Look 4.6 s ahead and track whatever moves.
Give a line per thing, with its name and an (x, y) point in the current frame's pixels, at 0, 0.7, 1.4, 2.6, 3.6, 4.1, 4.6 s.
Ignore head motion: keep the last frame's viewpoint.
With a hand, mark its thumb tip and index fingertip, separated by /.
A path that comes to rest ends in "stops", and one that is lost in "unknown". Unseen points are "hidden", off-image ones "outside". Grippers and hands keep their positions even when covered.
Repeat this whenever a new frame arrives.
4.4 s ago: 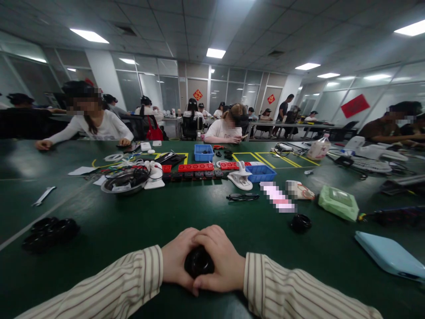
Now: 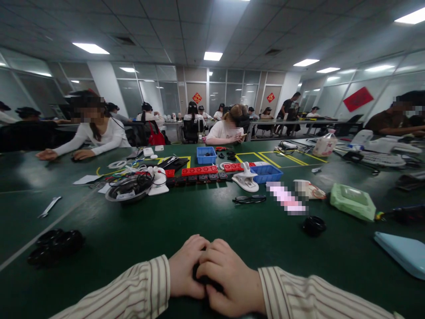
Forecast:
left hand: (207, 297)/(215, 266) (211, 296)/(215, 266) (215, 299)/(217, 262) (210, 302)/(216, 277) (202, 296)/(218, 265) (211, 292)/(213, 263) (210, 301)/(217, 258)
right hand: (209, 292)/(199, 281) (205, 289)/(198, 277) (196, 294)/(203, 268) (207, 301)/(199, 287) (210, 300)/(193, 279) (201, 288)/(201, 265) (204, 305)/(193, 270)

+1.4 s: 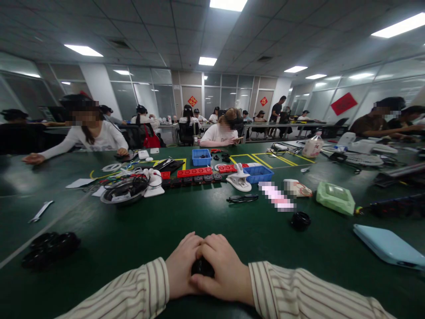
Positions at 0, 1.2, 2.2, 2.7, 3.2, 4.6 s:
left hand: (209, 290)/(211, 257) (205, 293)/(210, 270) (197, 289)/(212, 259) (205, 285)/(207, 258) (205, 293)/(211, 253) (200, 283)/(209, 258)
right hand: (191, 284)/(198, 261) (201, 290)/(193, 278) (203, 288)/(188, 270) (195, 279)/(195, 259) (198, 292)/(188, 262) (201, 281)/(193, 268)

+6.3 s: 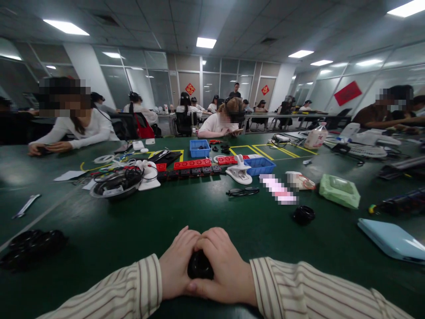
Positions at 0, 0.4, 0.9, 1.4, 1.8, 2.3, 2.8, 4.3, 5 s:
left hand: (208, 287)/(207, 249) (199, 286)/(206, 261) (206, 294)/(207, 247) (199, 280)/(203, 259) (203, 294)/(207, 241) (200, 281)/(205, 255) (203, 293)/(207, 244) (198, 286)/(206, 264) (204, 298)/(208, 246)
right hand: (187, 290)/(195, 255) (201, 286)/(190, 275) (188, 293)/(195, 254) (201, 287)/(189, 276) (191, 293)/(190, 248) (197, 278)/(194, 262) (198, 267)/(201, 249) (199, 290)/(191, 277) (189, 289)/(199, 256)

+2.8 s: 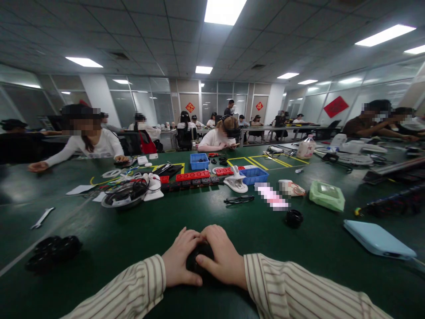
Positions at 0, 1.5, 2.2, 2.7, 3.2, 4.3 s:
black round plastic part: (200, 257) (197, 269) (201, 262) (196, 261) (199, 265) (200, 264)
left hand: (203, 287)/(206, 246) (199, 284)/(206, 263) (204, 292)/(207, 247) (200, 286)/(204, 265) (203, 291)/(207, 251) (206, 287)/(207, 253)
right hand: (198, 259)/(200, 246) (199, 280)/(192, 270) (190, 277)/(198, 253) (202, 284)/(193, 283) (189, 287)/(196, 256) (189, 280)/(198, 256)

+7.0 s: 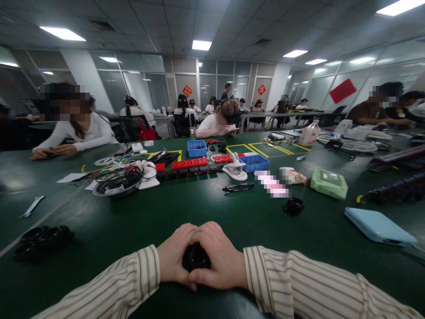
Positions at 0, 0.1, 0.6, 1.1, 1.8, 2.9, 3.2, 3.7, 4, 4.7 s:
left hand: (199, 291)/(208, 240) (201, 292)/(207, 240) (194, 274)/(203, 249) (201, 277)/(205, 238) (199, 273)/(201, 251) (200, 274)/(204, 243) (201, 277)/(204, 243) (200, 283)/(205, 242) (201, 279)/(202, 242) (202, 280)/(204, 238)
right hand: (188, 284)/(190, 249) (184, 289)/(192, 250) (198, 272)/(187, 265) (185, 280)/(187, 242) (197, 271)/(186, 259) (188, 273)/(182, 248) (187, 271)/(181, 245) (187, 271)/(183, 246) (184, 271)/(191, 244) (191, 263)/(191, 238)

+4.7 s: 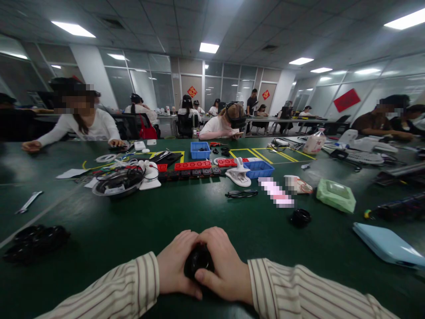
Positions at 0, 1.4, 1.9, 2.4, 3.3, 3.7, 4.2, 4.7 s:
black round plastic part: (199, 263) (198, 278) (198, 271) (198, 272) (198, 271) (197, 279) (198, 270) (198, 272)
left hand: (204, 296)/(207, 248) (198, 294)/(212, 248) (201, 288)/(207, 260) (201, 299)/(208, 250) (202, 298)/(209, 254) (199, 299)/(215, 254) (202, 290)/(206, 258) (204, 300)/(209, 254)
right hand: (196, 282)/(194, 250) (200, 302)/(184, 279) (194, 288)/(190, 268) (187, 302)/(189, 261) (188, 293)/(194, 263) (198, 308)/(183, 279) (189, 290)/(192, 264) (187, 298)/(191, 262)

